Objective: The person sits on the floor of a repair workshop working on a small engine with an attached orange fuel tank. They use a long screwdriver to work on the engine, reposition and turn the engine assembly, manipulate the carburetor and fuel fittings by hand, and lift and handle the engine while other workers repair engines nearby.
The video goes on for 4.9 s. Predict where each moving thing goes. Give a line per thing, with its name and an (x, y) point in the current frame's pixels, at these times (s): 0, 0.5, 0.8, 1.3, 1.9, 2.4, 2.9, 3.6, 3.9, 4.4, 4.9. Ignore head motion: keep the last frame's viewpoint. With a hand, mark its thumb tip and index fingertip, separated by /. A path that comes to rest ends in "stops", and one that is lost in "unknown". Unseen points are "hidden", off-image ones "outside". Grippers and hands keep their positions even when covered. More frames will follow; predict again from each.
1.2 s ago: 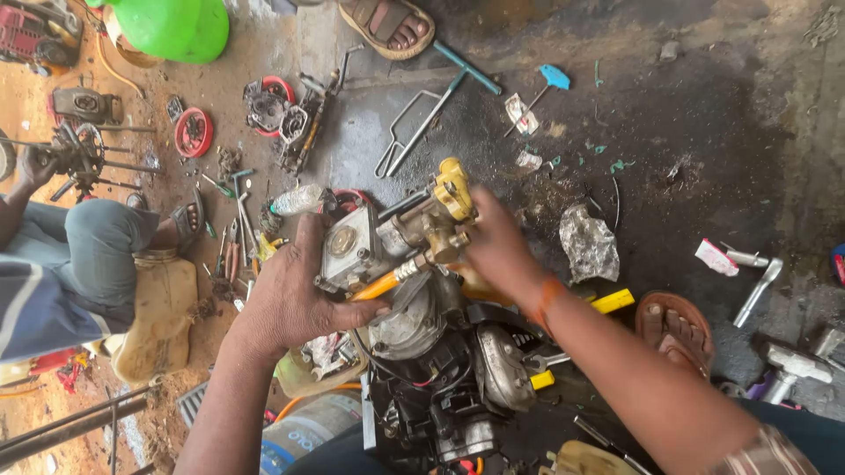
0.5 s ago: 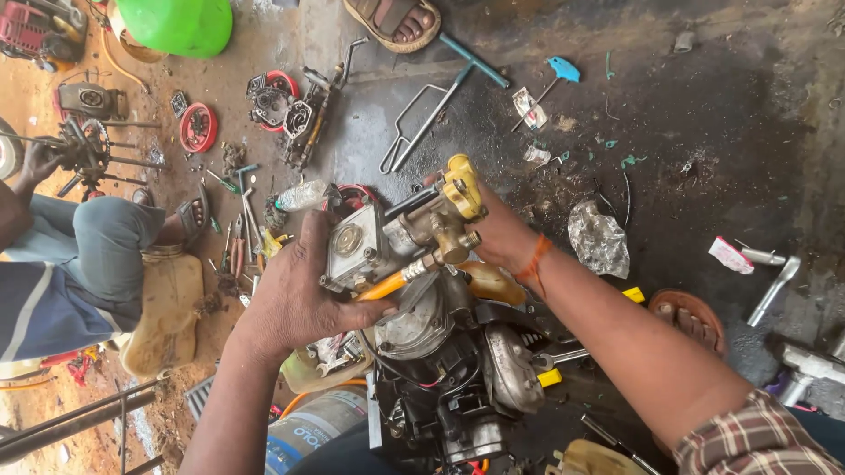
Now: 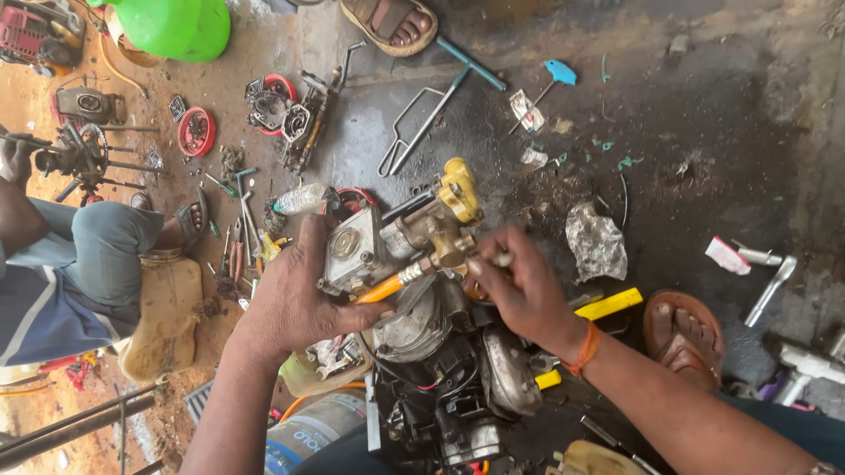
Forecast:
small engine with brass pump and orange fuel tank: (422, 326) (424, 328) (424, 329) (391, 309) (394, 322) (414, 331) (419, 328) (429, 333) (428, 331) (414, 294) (409, 352)
left hand: (388, 315)/(331, 231) (384, 314)/(327, 222) (382, 314)/(322, 216) (361, 290)/(307, 200) (362, 301)/(304, 208) (380, 311)/(317, 230) (383, 310)/(327, 226) (396, 320)/(339, 227) (393, 313)/(336, 224) (383, 316)/(310, 220) (396, 323)/(334, 242)
right hand: (473, 252)/(478, 241) (436, 219)/(425, 189) (419, 239)/(397, 204) (459, 217)/(465, 206) (436, 198)/(428, 181) (416, 178)/(407, 188) (400, 220)/(388, 210) (478, 234)/(460, 197) (488, 244)/(470, 223) (492, 238)/(481, 229) (499, 258)/(507, 246)

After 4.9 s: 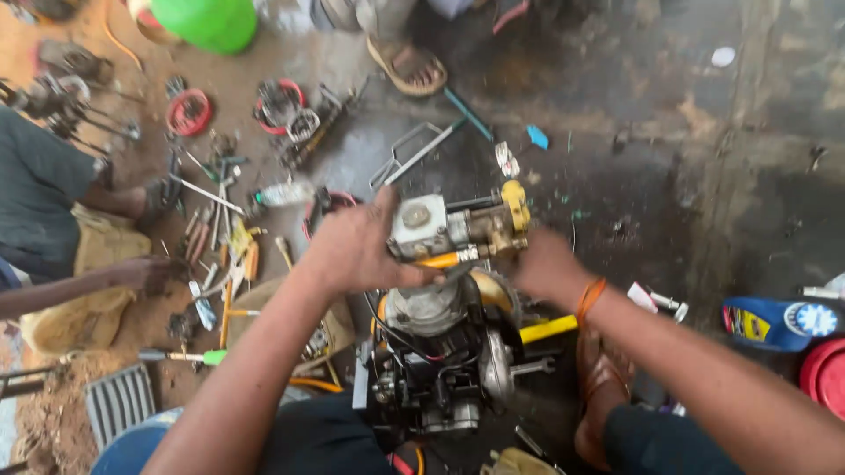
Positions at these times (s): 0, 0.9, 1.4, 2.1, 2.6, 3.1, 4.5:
small engine with brass pump and orange fuel tank: (436, 314) (456, 299) (457, 304) (439, 310) (435, 324) (439, 308) (435, 320)
left hand: (433, 284)/(386, 207) (434, 281)/(402, 200) (437, 279)/(402, 196) (434, 278)/(386, 209) (431, 277)/(383, 193) (383, 196)/(378, 189) (380, 203)/(383, 195)
right hand: (501, 264)/(507, 256) (474, 244)/(454, 222) (491, 266)/(470, 245) (476, 260)/(467, 248) (487, 263)/(473, 249) (504, 236)/(507, 228) (574, 403)/(566, 348)

